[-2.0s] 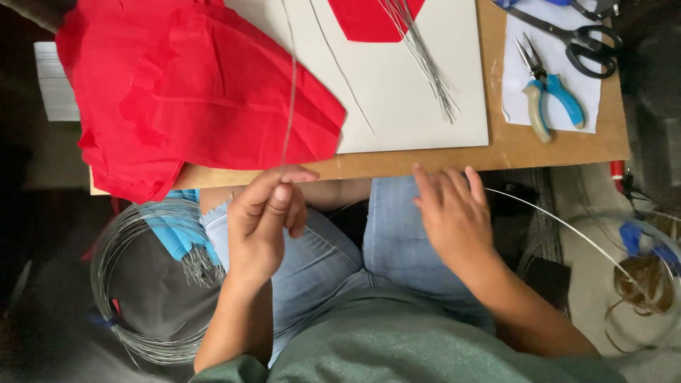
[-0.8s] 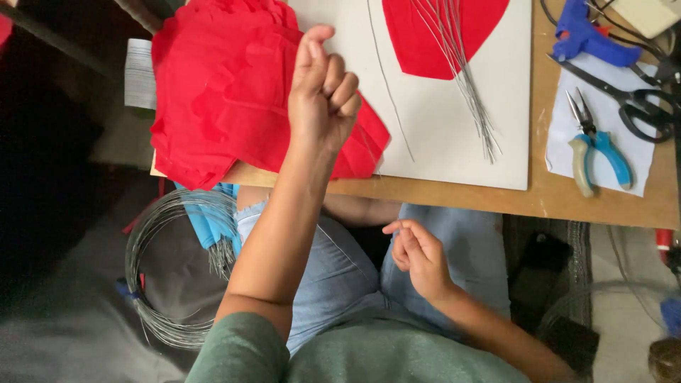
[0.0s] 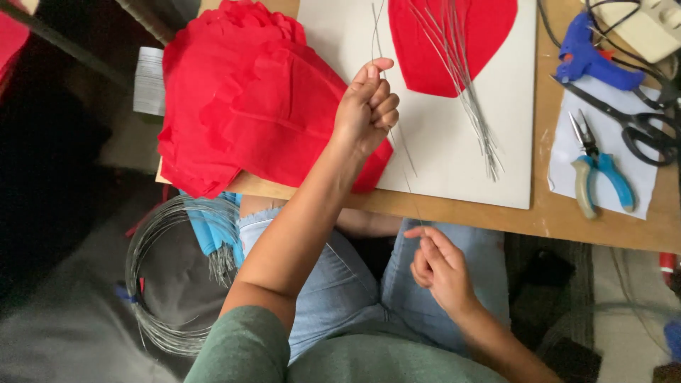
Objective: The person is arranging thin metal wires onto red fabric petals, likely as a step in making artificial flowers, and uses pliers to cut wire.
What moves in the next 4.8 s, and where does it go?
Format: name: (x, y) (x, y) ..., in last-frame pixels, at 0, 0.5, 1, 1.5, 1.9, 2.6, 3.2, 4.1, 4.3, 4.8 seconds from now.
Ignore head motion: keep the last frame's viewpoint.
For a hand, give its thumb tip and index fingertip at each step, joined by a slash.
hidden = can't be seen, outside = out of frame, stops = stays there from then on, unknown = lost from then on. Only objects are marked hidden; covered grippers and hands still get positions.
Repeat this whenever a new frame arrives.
long thin metal wire: (398, 157) (392, 181) (393, 187) (379, 157) (386, 157) (383, 156) (406, 157) (398, 159) stops
left hand: (374, 67)/(389, 67) (356, 75)/(365, 86) (369, 128)/(372, 119) (374, 117)/(379, 111) (383, 116)/(385, 109) (378, 112)/(375, 104) (409, 145)/(406, 135) (394, 113)/(392, 114) (396, 120)/(393, 125) (382, 107)/(387, 128)
right hand: (425, 241)/(406, 236) (449, 303)/(432, 292) (440, 295)/(422, 297) (405, 256)/(387, 243) (401, 253)/(385, 235) (402, 247)/(387, 226) (408, 179)/(388, 189) (401, 185)/(383, 193) stops

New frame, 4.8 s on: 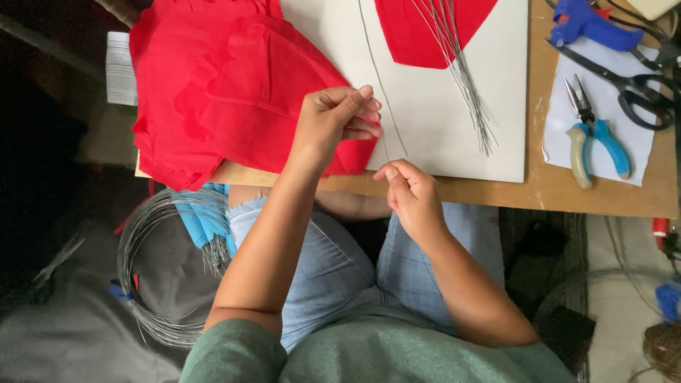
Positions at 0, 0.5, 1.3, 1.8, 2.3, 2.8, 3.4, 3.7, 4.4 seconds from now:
long thin metal wire: (384, 140) (384, 146) (382, 125) (369, 107) (391, 114) (380, 125) (374, 145) (369, 145) (375, 170)
left hand: (369, 85)/(376, 107) (386, 121)/(382, 103) (379, 97)/(378, 96) (349, 66)/(350, 67) (396, 112)/(392, 108) (378, 104)/(376, 100) (343, 95)/(341, 90) (329, 81)/(329, 79) (344, 103)/(345, 99)
right hand: (390, 169)/(374, 178) (386, 172)/(373, 177) (396, 170)/(379, 175) (413, 185)/(395, 182) (410, 184)/(394, 160) (421, 202)/(402, 190) (443, 247)/(425, 248) (440, 263)/(422, 263) (435, 287)/(418, 280)

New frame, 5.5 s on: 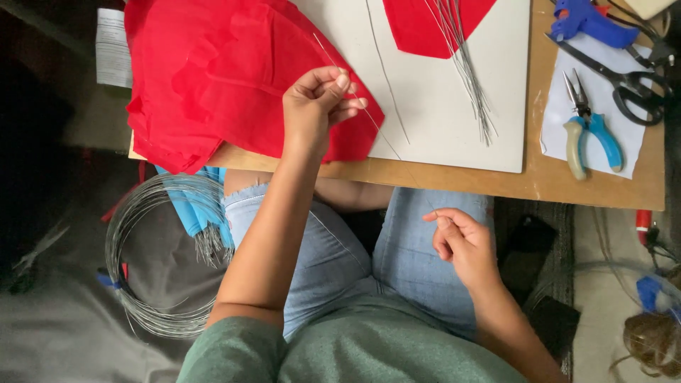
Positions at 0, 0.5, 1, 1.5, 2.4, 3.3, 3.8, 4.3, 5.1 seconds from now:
long thin metal wire: (381, 133) (387, 137) (384, 125) (363, 130) (358, 131) (361, 136) (376, 129) (449, 124) (469, 118)
left hand: (344, 77)/(343, 75) (359, 91)/(357, 89) (396, 143)/(391, 137) (362, 123)/(358, 119) (352, 118)/(352, 114) (338, 99)/(335, 91) (379, 129)/(377, 124) (468, 193)/(467, 188) (472, 198)/(476, 196)
right hand: (442, 220)/(426, 217) (436, 209)/(424, 191) (418, 206)/(405, 193) (430, 219)/(415, 211) (442, 232)/(427, 228) (438, 244)/(421, 238) (435, 239)/(421, 233) (475, 44)/(460, 31) outside/(478, 5)

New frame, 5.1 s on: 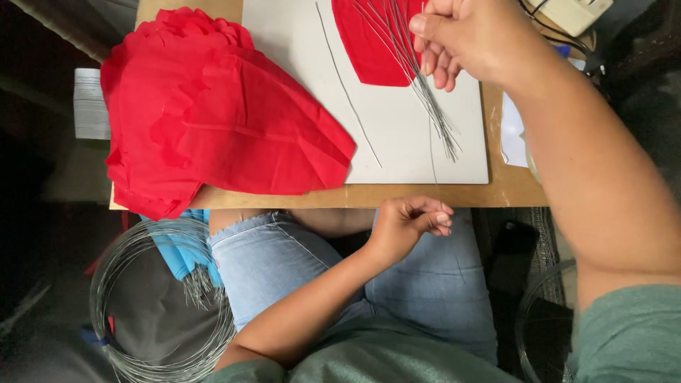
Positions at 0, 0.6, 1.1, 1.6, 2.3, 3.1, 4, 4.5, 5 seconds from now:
long thin metal wire: (431, 144) (417, 148) (455, 153) (476, 175) (390, 220) (366, 219) (375, 213) (371, 213) (372, 209)
short cut metal wire: (345, 87) (345, 87) (345, 87) (344, 182) (370, 204) (361, 221) (376, 207) (379, 207) (373, 199)
left hand: (446, 215)/(449, 213) (415, 156)/(412, 153) (390, 190)/(386, 180) (286, 339)/(281, 317) (345, 165)/(339, 153) (347, 163)/(342, 147) (334, 153)/(333, 142) (350, 161)/(347, 145) (330, 148)/(328, 134)
right hand: (416, 24)/(422, 49) (396, 108)/(396, 106) (453, 141)/(453, 136) (473, 162)/(475, 158) (393, 229)/(390, 218) (379, 240)/(378, 240) (409, 160)/(408, 150) (346, 129)/(323, 129) (362, 134)/(360, 124)

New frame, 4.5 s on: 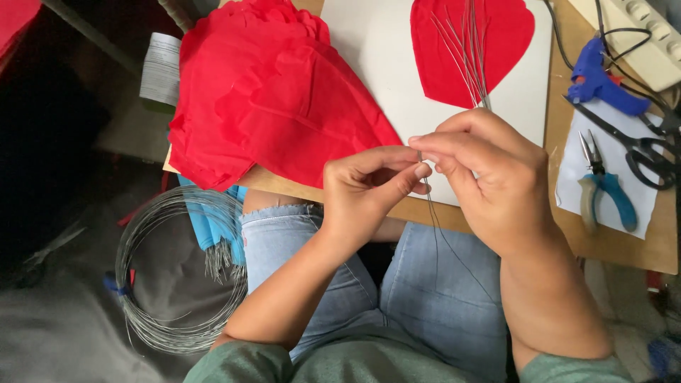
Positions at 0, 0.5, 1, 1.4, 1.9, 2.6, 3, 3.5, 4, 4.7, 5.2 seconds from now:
long thin metal wire: (439, 229) (435, 224) (426, 214) (422, 204) (418, 191) (409, 183) (405, 185) (411, 192) (405, 193) (401, 190) (396, 195)
short cut metal wire: (434, 223) (425, 214) (419, 204) (421, 173) (421, 161) (390, 128) (383, 129) (408, 143) (401, 132) (359, 125) (345, 127)
left hand: (425, 172)/(424, 156) (406, 155)/(406, 141) (420, 140)/(414, 128) (419, 155)/(418, 132) (422, 188)/(421, 178) (411, 169)/(410, 162) (406, 167)/(404, 160) (418, 189)/(410, 173) (414, 199)/(408, 192) (408, 181)/(403, 175) (395, 182)/(390, 175)
right hand: (436, 141)/(414, 137) (439, 148)/(440, 138) (412, 176)/(411, 174) (423, 158)/(421, 162) (426, 138)/(422, 141) (421, 189)/(417, 184) (413, 194)/(410, 190) (414, 178)/(409, 172) (408, 165)/(401, 161) (411, 206)/(409, 202) (409, 215)/(405, 216)

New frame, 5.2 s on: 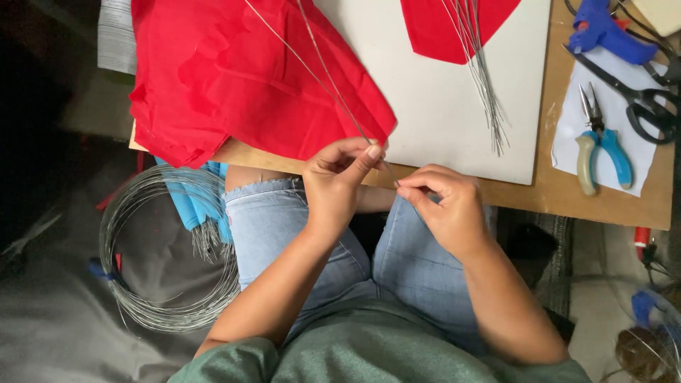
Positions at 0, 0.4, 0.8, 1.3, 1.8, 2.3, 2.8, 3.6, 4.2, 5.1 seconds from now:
long thin metal wire: (383, 163) (381, 185) (414, 211) (421, 197) (422, 193) (412, 187) (424, 177) (452, 220) (451, 231) (446, 233)
short cut metal wire: (325, 88) (299, 148) (302, 215) (304, 227) (307, 216) (395, 190) (409, 182) (445, 221) (446, 231) (440, 233)
blue-handled needle-nose pliers: (599, 136) (599, 136) (599, 136) (599, 136) (599, 136) (616, 132) (470, 232) (475, 240) (474, 244) (462, 239)
left hand: (382, 149)/(376, 141) (393, 216)/(390, 209) (405, 213)/(404, 212) (411, 201)/(417, 198) (405, 196)/(416, 197) (394, 192)/(407, 190) (405, 181)/(420, 178) (437, 221)/(460, 220) (434, 232)/(465, 228) (431, 234)/(459, 232)
right hand: (398, 184)/(394, 185) (418, 196)/(414, 200) (425, 208)/(432, 220) (444, 191)/(439, 195) (500, 147)/(497, 134) (616, 145)/(628, 155) (489, 247)/(469, 245) (468, 242)/(434, 221) (459, 242)/(450, 237) (449, 223)/(451, 229)

